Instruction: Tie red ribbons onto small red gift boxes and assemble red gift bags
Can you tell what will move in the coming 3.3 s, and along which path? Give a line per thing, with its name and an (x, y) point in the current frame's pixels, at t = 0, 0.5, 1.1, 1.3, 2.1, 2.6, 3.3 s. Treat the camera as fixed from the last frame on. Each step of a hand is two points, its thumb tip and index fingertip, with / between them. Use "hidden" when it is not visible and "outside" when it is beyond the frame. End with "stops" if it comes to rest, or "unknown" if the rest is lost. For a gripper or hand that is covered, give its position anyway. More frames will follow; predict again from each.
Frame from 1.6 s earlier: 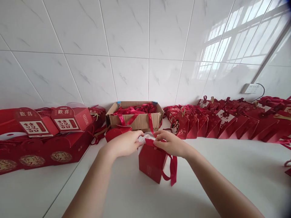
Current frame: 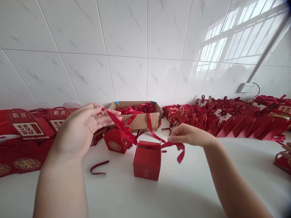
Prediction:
small red gift box: (147, 161) (149, 167) (156, 166) (158, 165) (154, 172) (152, 174) (152, 174)
red satin ribbon: (161, 145) (163, 148) (171, 138) (175, 133) (169, 131) (159, 121) (159, 128)
left hand: (103, 108)/(105, 113) (117, 109)/(118, 112) (133, 114)/(130, 111) (143, 108)/(140, 103) (143, 107)/(132, 105) (151, 110)/(133, 103) (160, 120)/(148, 102)
right hand: (166, 140)/(177, 147) (183, 115)/(184, 124) (181, 114)/(178, 109) (181, 111)/(176, 103) (174, 116)/(174, 111) (170, 118)/(170, 105) (164, 118)/(161, 124)

